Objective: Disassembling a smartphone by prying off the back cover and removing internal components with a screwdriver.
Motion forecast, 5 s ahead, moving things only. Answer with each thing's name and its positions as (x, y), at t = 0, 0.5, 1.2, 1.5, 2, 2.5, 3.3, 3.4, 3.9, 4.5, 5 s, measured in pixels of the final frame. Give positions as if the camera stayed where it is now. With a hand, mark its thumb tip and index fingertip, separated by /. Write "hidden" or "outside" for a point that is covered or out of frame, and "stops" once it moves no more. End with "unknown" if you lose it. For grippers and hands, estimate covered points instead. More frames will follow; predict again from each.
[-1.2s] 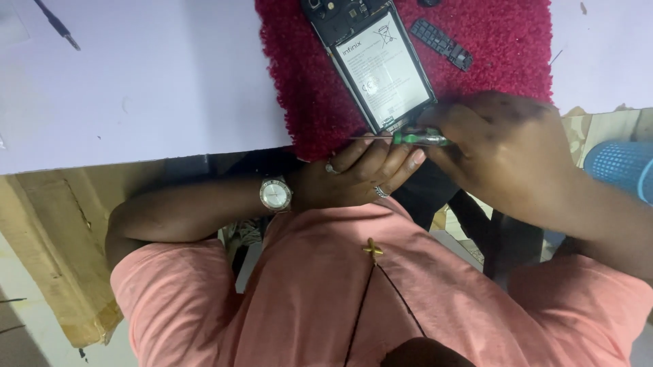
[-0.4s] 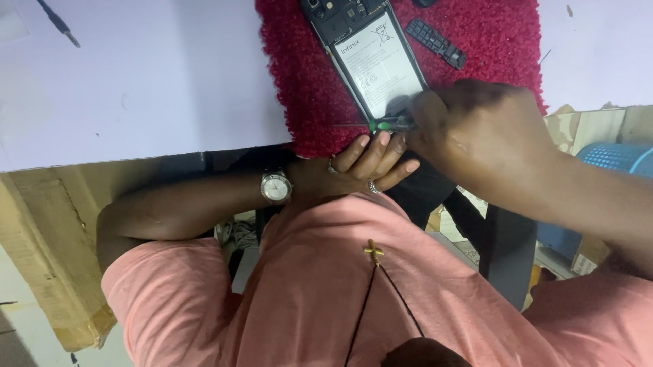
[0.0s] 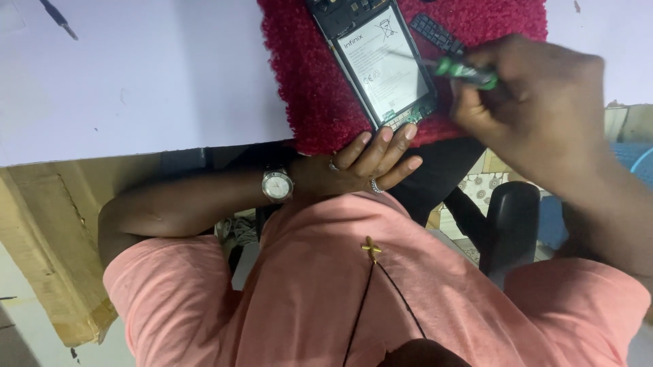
green-handled screwdriver: (459, 70) (472, 90) (515, 87) (464, 95) (446, 133) (439, 137) (431, 138) (431, 138) (432, 133) (454, 125) (489, 26)
left hand: (402, 161)/(419, 162) (402, 162)/(418, 158) (406, 154)/(416, 153) (408, 146)/(416, 152) (407, 138)/(415, 155) (407, 143)/(415, 154) (409, 150)/(414, 153) (409, 149)/(413, 154) (405, 144)/(413, 156) (404, 158)/(414, 155) (397, 174)/(394, 176)
right hand: (459, 78)/(465, 82) (459, 118)/(470, 65) (512, 110)/(514, 85) (464, 90)/(459, 80) (440, 88)/(436, 87) (444, 90)/(438, 98) (439, 97)/(438, 100) (439, 98)/(438, 100) (439, 96)/(436, 97) (448, 89)/(454, 82) (453, 89)/(472, 49)

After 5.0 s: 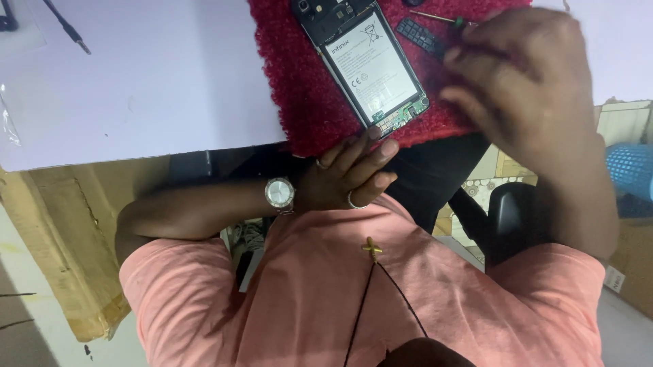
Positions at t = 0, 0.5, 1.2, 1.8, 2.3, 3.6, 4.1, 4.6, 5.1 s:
green-handled screwdriver: (472, 26) (488, 38) stops
small green circuit board: (411, 111) (401, 120) (443, 157) (473, 175) (477, 172) (476, 177) (473, 184) (474, 174) (481, 173)
left hand: (395, 174)/(387, 175) (394, 170)/(375, 183) (422, 203)/(409, 174) (444, 179)/(468, 144) (441, 169)/(418, 69) (443, 171)/(433, 81) (438, 173)/(425, 85) (438, 165)/(425, 80) (444, 163)/(431, 79)
right hand: (440, 88)/(457, 49) (413, 113)/(416, 111) (481, 162)/(465, 154) (479, 178)/(507, 155) (478, 165)/(504, 148) (495, 176)/(516, 159) (479, 180)/(506, 169) (465, 167)/(502, 170) (474, 155)/(477, 142)

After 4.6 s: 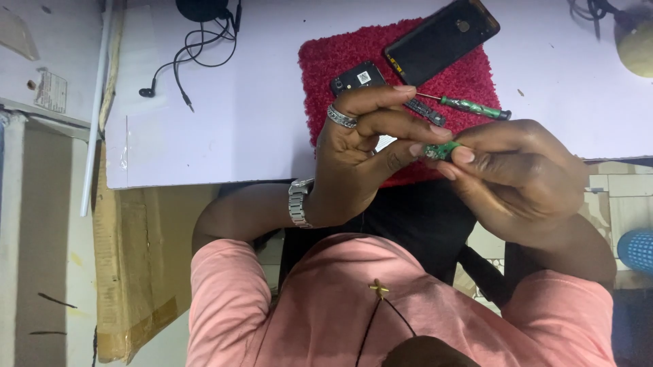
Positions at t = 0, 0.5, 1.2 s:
right hand: (444, 164)/(463, 156) (449, 157)/(442, 134) (450, 167)/(466, 153)

